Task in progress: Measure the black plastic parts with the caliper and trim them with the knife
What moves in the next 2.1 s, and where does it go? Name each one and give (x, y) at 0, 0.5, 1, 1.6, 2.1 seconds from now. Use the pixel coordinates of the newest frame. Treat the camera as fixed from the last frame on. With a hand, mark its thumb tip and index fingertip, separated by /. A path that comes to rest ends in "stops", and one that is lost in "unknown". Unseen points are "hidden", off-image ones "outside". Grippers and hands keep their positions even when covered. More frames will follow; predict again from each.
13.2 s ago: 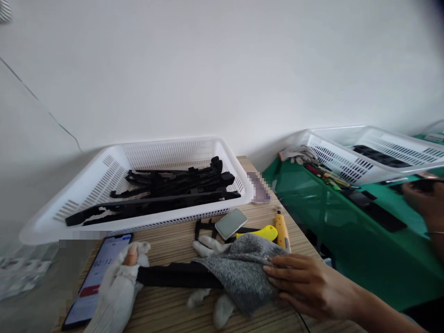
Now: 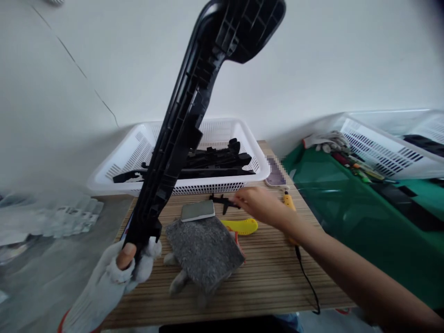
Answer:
long black plastic trim part: hidden hidden (153, 122) (195, 195) (198, 195)
black caliper: (229, 203) (233, 203) (260, 177) (244, 186) (231, 186)
right hand: (233, 199)/(238, 207) (249, 206)/(245, 207) (271, 207)/(265, 186) (242, 187)/(243, 170) (225, 187)/(234, 179)

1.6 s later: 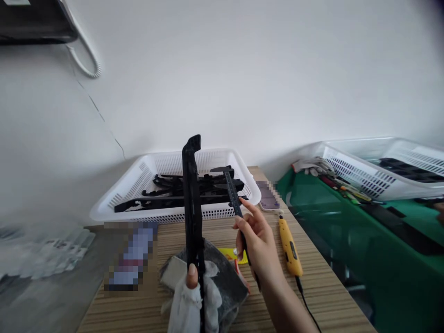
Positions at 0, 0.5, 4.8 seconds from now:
black caliper: (238, 213) (227, 212) (240, 267)
left hand: (197, 263)/(217, 271) (218, 274)/(224, 267) (220, 256)/(223, 274)
right hand: (236, 213)/(237, 197) (221, 214)/(229, 205) (239, 259)/(244, 279)

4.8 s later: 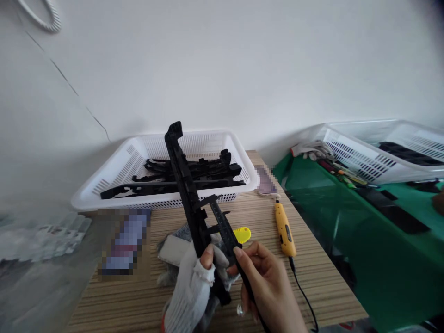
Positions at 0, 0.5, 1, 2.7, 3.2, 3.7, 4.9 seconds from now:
long black plastic trim part: (194, 211) (194, 211) (193, 211) (181, 180) (187, 180) (194, 180) (191, 180)
black caliper: (234, 250) (232, 250) (273, 245) (257, 241) stops
right hand: (234, 246)/(238, 264) (234, 249)/(229, 249) (269, 236)/(272, 233) (265, 184)/(263, 175) (257, 177)/(261, 167) (267, 178)/(264, 173) (250, 180)/(270, 173)

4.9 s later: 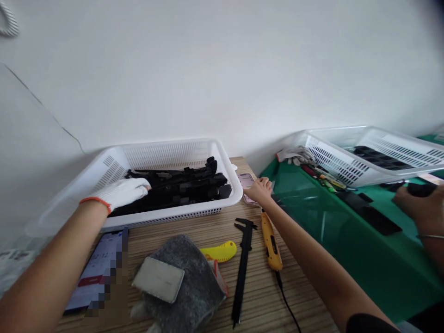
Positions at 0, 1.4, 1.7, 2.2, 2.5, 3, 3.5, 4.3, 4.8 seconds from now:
gray cloth: (189, 282) (189, 282) (189, 282) (189, 282) (189, 282) (185, 293) (182, 245) (171, 247) (171, 247)
gray rectangular sanding block: (158, 279) (158, 279) (158, 279) (158, 279) (158, 279) (174, 279) (161, 235) (152, 252) hidden
white work glove with orange cuff: (218, 277) (218, 277) (218, 277) (218, 277) (218, 277) (218, 277) (183, 287) (213, 279) (221, 272)
left hand: (143, 189)/(147, 190) (144, 188)/(147, 191) (147, 179)/(147, 172) (162, 176)/(163, 171) (158, 167)/(160, 166) (150, 312)/(183, 264) (153, 247)/(162, 228) (161, 304)/(177, 304) (175, 268)/(180, 273)

